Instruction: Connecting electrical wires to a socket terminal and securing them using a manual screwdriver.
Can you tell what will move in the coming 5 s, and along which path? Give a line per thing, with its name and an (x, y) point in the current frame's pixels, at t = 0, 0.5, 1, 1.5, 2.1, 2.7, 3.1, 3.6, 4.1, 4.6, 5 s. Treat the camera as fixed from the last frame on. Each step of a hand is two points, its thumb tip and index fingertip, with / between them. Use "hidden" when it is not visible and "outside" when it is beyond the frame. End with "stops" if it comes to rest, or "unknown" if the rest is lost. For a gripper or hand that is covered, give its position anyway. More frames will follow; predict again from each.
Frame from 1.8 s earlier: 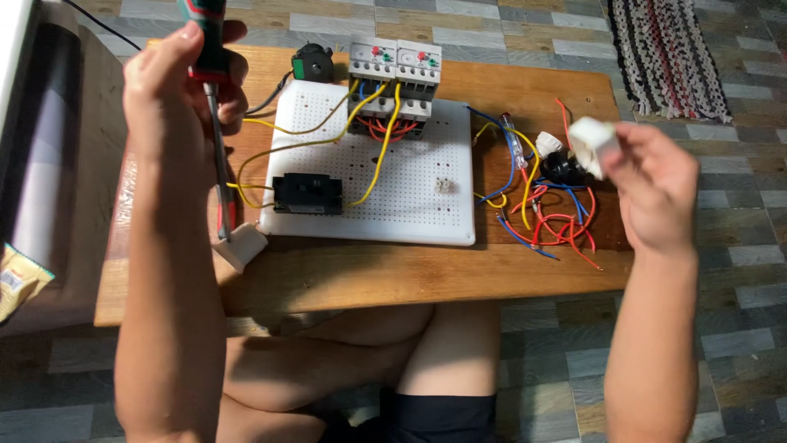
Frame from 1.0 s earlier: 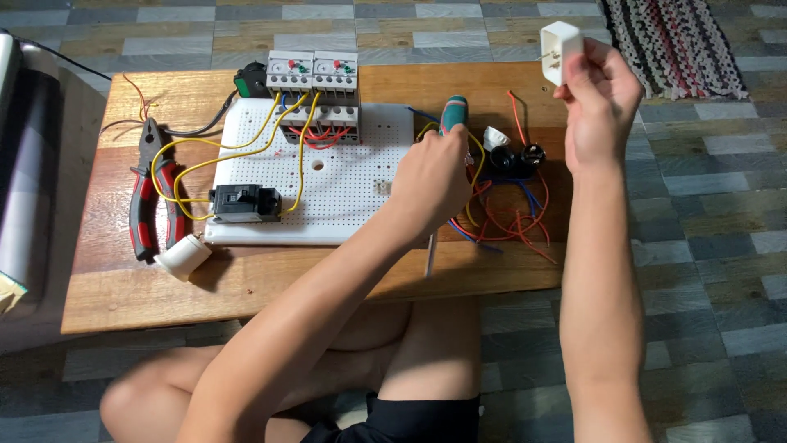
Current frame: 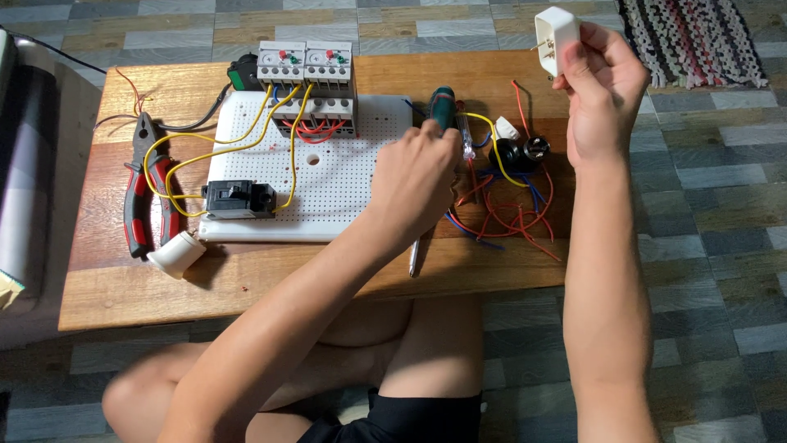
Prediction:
white rectangular socket: (556, 42) (557, 42) (556, 43) (545, 49) (321, 76) (340, 98) (342, 154) (325, 182) (293, 180) stops
short red wire: hidden hidden (442, 168) (409, 167) (264, 111) (243, 115) (260, 114) (276, 148) (305, 145) (320, 153) (318, 158)
left hand: (435, 160)/(439, 153) (471, 173)/(475, 171) (455, 177)/(476, 160) (433, 180)/(424, 169) (280, 139)/(261, 134) (269, 125)/(267, 126) (270, 128)/(285, 125) (280, 134)/(293, 135) (289, 136)/(303, 137) (296, 135)/(312, 131) (302, 178)/(314, 132)
right hand: (565, 49)/(569, 29) (568, 49)/(572, 29) (567, 51)/(571, 31) (558, 59)/(563, 32) (356, 93)/(331, 54) (371, 106)/(352, 61) (365, 145)/(339, 121) (347, 198)/(326, 162) (315, 140)/(325, 138) (339, 126)/(338, 132) (343, 119)/(346, 121)

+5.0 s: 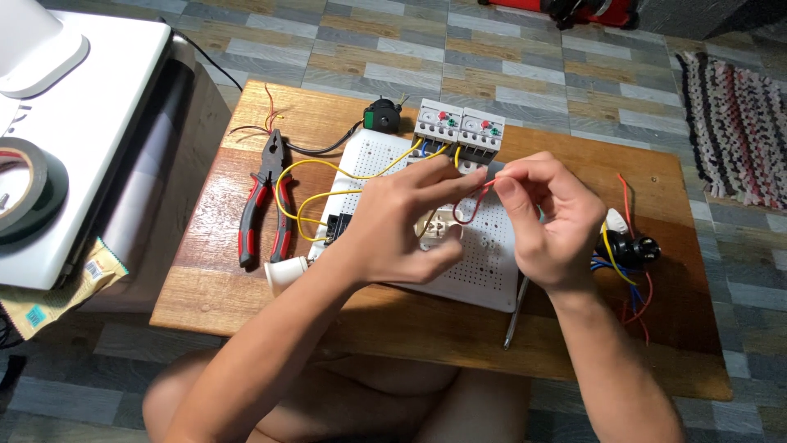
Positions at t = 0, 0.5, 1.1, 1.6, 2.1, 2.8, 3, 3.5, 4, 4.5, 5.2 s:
short red wire: (470, 209) (453, 201) (461, 194) (462, 184) (481, 216) (479, 231) (464, 240) (463, 215) (458, 209) stops
left hand: (460, 228)/(484, 187) (454, 207)/(465, 210) (455, 213)/(468, 216) (454, 183)/(467, 189) (479, 237)/(480, 237) (481, 231)/(479, 224) (469, 222)/(473, 220) (457, 222)/(468, 224) (450, 210)/(461, 213) (450, 218)/(464, 218) (452, 212)/(462, 216)
right hand: (499, 176)/(499, 178) (482, 191)/(489, 187) (475, 193)/(467, 181) (473, 199)/(476, 153) (488, 196)/(482, 192) (481, 207)/(483, 200) (477, 218)/(483, 209) (485, 208)/(482, 223) (484, 205)/(487, 194) (479, 202)/(482, 191) (479, 204)/(479, 202)

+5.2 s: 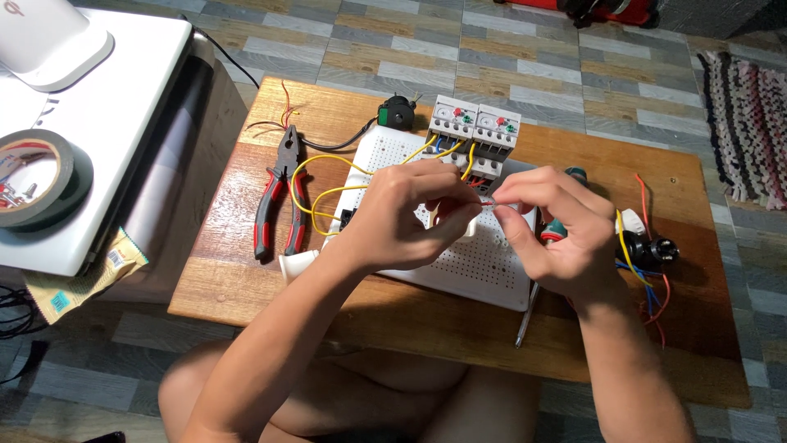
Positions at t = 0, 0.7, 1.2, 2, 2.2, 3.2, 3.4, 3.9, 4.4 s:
short red wire: (473, 204) (475, 202) (469, 192) (481, 190) (485, 193) (484, 214) (484, 214) (463, 194) (455, 180)
left hand: (467, 207)/(477, 212) (471, 201)/(480, 209) (492, 192)/(485, 179) (478, 183)/(483, 189) (480, 186)/(485, 191) (487, 211)/(491, 209) (486, 212)/(489, 208) (468, 196)/(478, 190) (458, 176)/(472, 180)
right hand: (494, 200)/(494, 198) (503, 197)/(502, 200) (505, 194)/(505, 201) (497, 192)/(502, 183) (497, 191)/(499, 189) (513, 185)/(505, 185) (516, 181)/(506, 181) (489, 194)/(494, 184) (462, 237)/(469, 201)

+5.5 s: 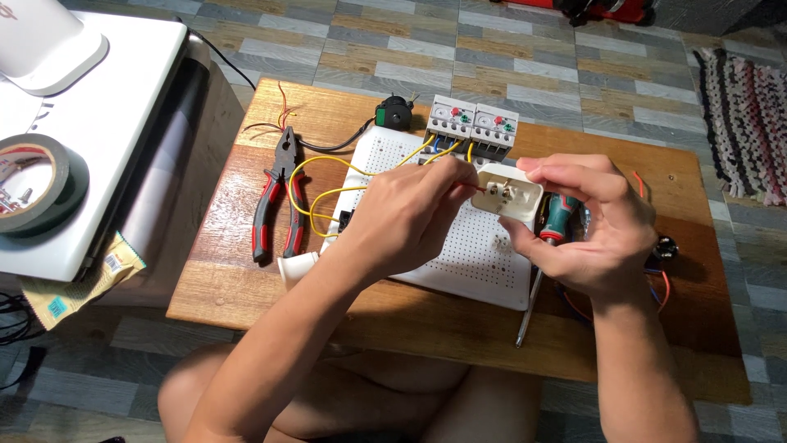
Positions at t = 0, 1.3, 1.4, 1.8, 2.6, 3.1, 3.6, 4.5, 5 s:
short red wire: (477, 188) (470, 196) (470, 197) (459, 199) hidden hidden hidden (459, 183) (441, 170)
left hand: (468, 188)/(470, 184) (461, 193)/(457, 196) (460, 194)/(456, 198) (458, 196)/(457, 198) (463, 191)/(469, 185) (465, 202)/(477, 179) (466, 201)/(477, 176) (451, 182)/(458, 173) (476, 189)/(463, 181)
right hand: (503, 221)/(551, 170) (511, 225)/(548, 156) (511, 226)/(550, 156) (513, 220)/(553, 155) (510, 239)/(572, 188) (509, 240)/(566, 189) (508, 240)/(565, 187) (521, 216)/(564, 162) (530, 202)/(555, 152)

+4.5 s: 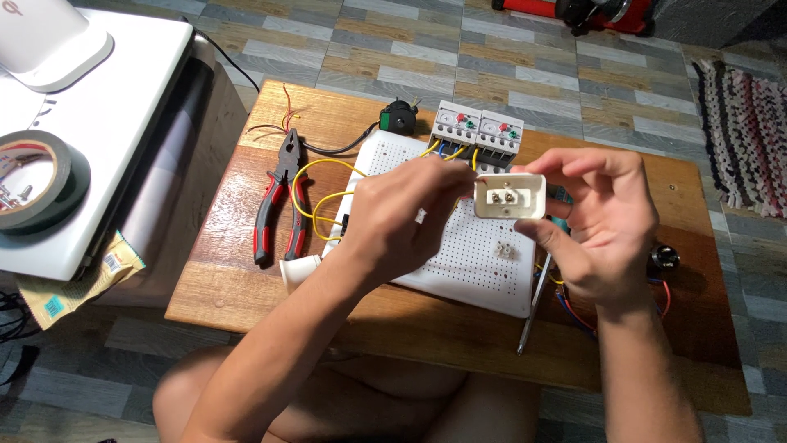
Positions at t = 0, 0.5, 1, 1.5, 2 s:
screwdriver with green and red handle: (547, 260) (547, 260) (547, 260) (570, 255) (716, 190)
white rectangular socket: (509, 196) (514, 186) (491, 183) (491, 207) (480, 218)
short red wire: (467, 187) (449, 173) (450, 182) (459, 203) (460, 206)
left hand: (459, 186)/(467, 177) (484, 193)/(471, 185) (492, 215)/(488, 164) (498, 231)/(460, 224) (474, 245)/(486, 204)
right hand: (527, 221)/(572, 167) (537, 207)/(563, 157) (551, 213)/(576, 197) (571, 216)/(615, 171) outside

